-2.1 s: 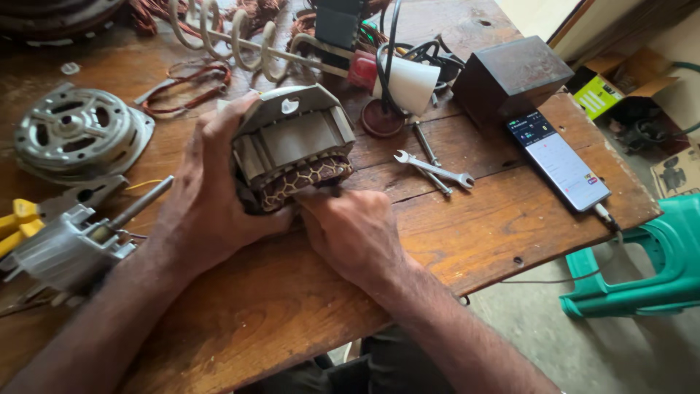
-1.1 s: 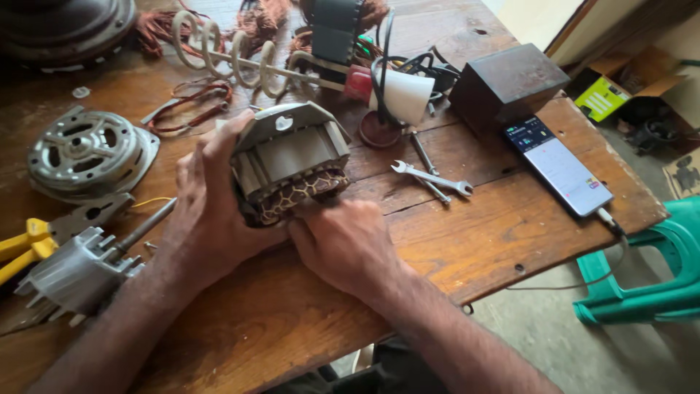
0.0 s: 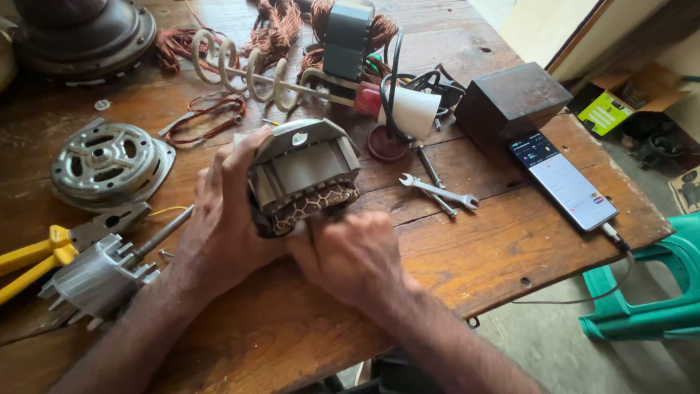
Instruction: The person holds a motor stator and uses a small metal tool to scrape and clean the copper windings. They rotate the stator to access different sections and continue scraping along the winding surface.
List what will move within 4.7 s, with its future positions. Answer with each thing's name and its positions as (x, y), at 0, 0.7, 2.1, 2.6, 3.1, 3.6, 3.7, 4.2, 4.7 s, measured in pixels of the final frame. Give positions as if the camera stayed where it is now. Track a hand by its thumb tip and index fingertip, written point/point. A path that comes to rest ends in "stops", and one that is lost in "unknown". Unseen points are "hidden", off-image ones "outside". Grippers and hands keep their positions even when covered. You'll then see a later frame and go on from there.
motor stator with copper windings: (303, 177) (310, 204) (295, 161) (304, 159) (310, 153) (314, 145) (315, 142) (322, 138) (324, 141)
left hand: (307, 232)/(257, 134) (315, 253)/(266, 162) (295, 214)/(251, 114) (310, 216)/(263, 114) (307, 209)/(268, 108) (315, 202)/(272, 95) (312, 196)/(274, 92) (314, 193)/(281, 89) (317, 197)/(281, 91)
right hand: (296, 233)/(325, 259) (304, 253)/(327, 269) (294, 212)/(311, 218) (299, 217)/(320, 229) (304, 217)/(320, 214) (305, 206)/(313, 196) (306, 206)/(313, 196) (311, 200)/(316, 190) (313, 203)/(320, 195)

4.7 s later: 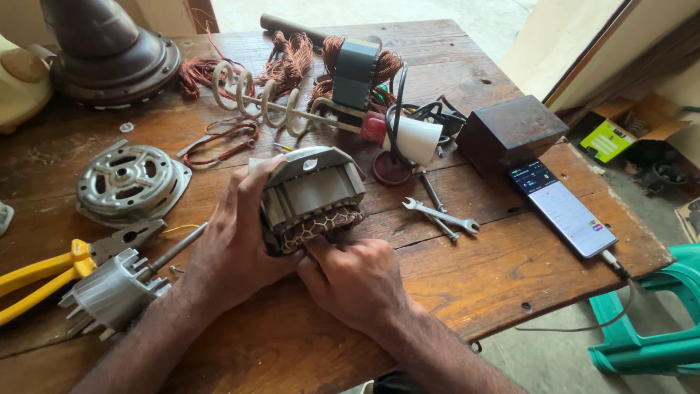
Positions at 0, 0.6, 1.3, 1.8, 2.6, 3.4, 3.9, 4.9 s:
motor stator with copper windings: (313, 200) (314, 200) (312, 199) (311, 199) (307, 204) (302, 210) (300, 206) (297, 198)
small grey cloth rag: hidden hidden hidden hidden hidden hidden (272, 290) (272, 263)
left hand: (307, 252)/(272, 158) (310, 254)/(275, 158) (305, 255)/(274, 157) (312, 254)/(271, 157) (305, 255)/(268, 156) (316, 271)/(262, 150) (305, 233)/(281, 168) (258, 189)/(237, 222)
right hand: (302, 258)/(309, 249) (306, 262)/(308, 247) (314, 249)/(327, 248) (303, 251)/(321, 255) (308, 249)/(323, 247) (336, 290)/(338, 258) (413, 247)/(409, 230) (414, 244)/(407, 233)

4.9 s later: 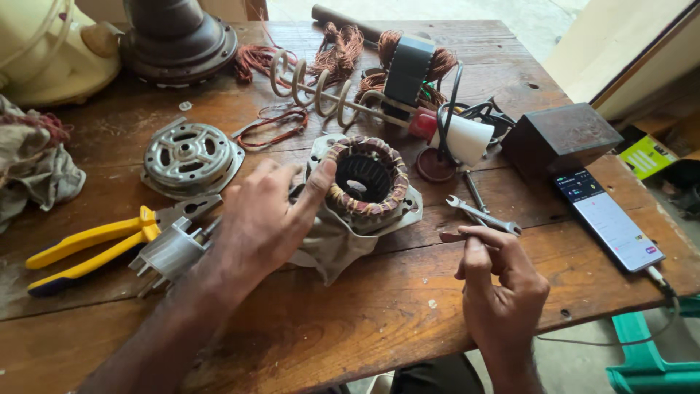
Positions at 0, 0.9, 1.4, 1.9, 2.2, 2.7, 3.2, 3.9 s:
motor stator with copper windings: (363, 186) (354, 194) (364, 195) (350, 198) (349, 194) stops
small flat scraping tool: (452, 236) (447, 240) (447, 240) (450, 240) (450, 239) (475, 237) (484, 235) (485, 235)
small grey cloth rag: (328, 246) (203, 117) (226, 167) (230, 170) (233, 186) (233, 199) (322, 266) (285, 246)
left hand: (327, 175)/(296, 205) (246, 115)/(214, 80) (331, 169)/(319, 139) (308, 160)/(296, 160) (312, 157)/(303, 130) (320, 162)/(311, 153) (315, 161)/(292, 152) (380, 294)/(387, 271)
right hand: (474, 241)/(467, 229) (472, 247)/(463, 234) (471, 249)/(461, 235) (473, 245)/(461, 234) (472, 244)/(463, 232) (503, 240)/(492, 233) stops

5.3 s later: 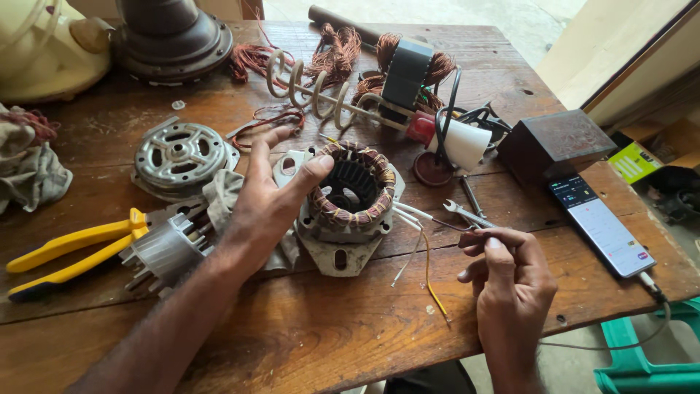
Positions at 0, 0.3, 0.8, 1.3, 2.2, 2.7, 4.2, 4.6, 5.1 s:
motor stator with copper windings: (347, 202) (344, 202) (357, 218) (381, 225) (397, 218) (403, 217) (383, 196) stops
left hand: (323, 165)/(289, 130) (318, 170)/(294, 132) (352, 205)/(328, 148) (399, 266)/(361, 204) (410, 280)/(376, 163) (401, 277)/(391, 177) (382, 255)/(365, 165) stops
right hand: (495, 240)/(481, 236) (493, 240)/(481, 237) (491, 240)/(478, 237) (493, 241)/(479, 241) (503, 249)/(490, 244) (428, 277)/(433, 263) (386, 272)/(381, 265) (401, 287)/(393, 248) (387, 268)/(379, 254)

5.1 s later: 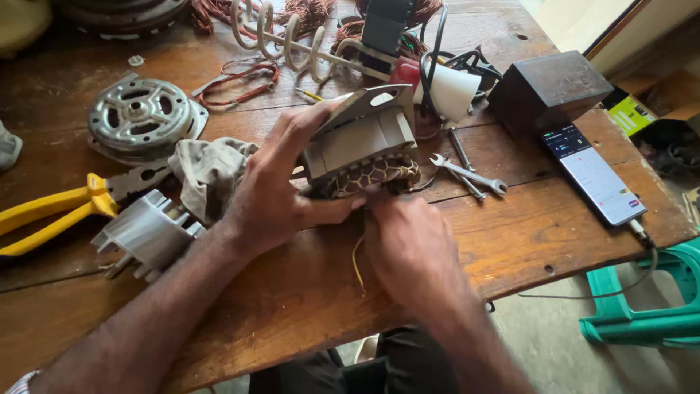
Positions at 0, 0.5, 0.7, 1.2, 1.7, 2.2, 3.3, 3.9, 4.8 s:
left hand: (357, 205)/(331, 105) (362, 200)/(333, 99) (358, 207)/(332, 103) (363, 199)/(334, 99) (361, 207)/(338, 99) (371, 213)/(344, 101) (356, 203)/(330, 106) (361, 208)/(332, 107) (356, 200)/(324, 107)
right hand: (365, 219)/(357, 207) (377, 234)/(370, 216) (372, 236)/(361, 195) (369, 231)/(372, 236) (368, 228)/(363, 208) (364, 234)/(369, 225) (365, 222)/(365, 228) (365, 226)/(361, 214) (359, 215)/(364, 220)

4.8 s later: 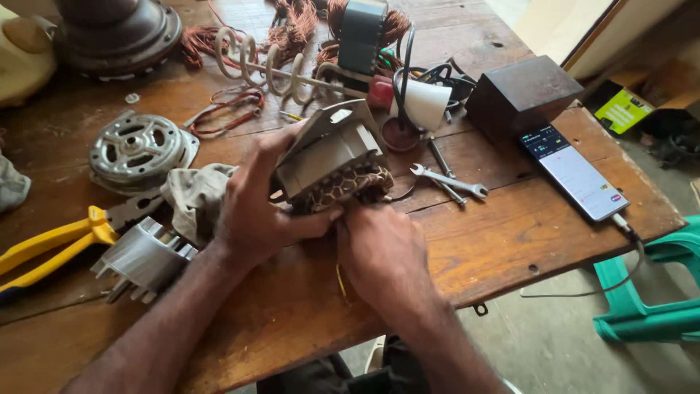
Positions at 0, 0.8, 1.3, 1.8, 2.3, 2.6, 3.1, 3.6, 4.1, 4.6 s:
left hand: (337, 212)/(297, 128) (337, 217)/(301, 129) (336, 215)/(297, 119) (334, 213)/(289, 120) (335, 213)/(297, 125) (336, 215)/(298, 126) (333, 218)/(300, 131) (334, 213)/(298, 129) (340, 220)/(300, 127) (333, 232)/(297, 114)
right hand: (342, 225)/(349, 230) (341, 232)/(346, 225) (339, 233)/(345, 202) (341, 231)/(353, 191) (339, 238)/(351, 198) (340, 239)/(351, 209) (337, 240)/(341, 206) (338, 247)/(338, 211) (339, 233)/(345, 232) (354, 236)/(346, 221)

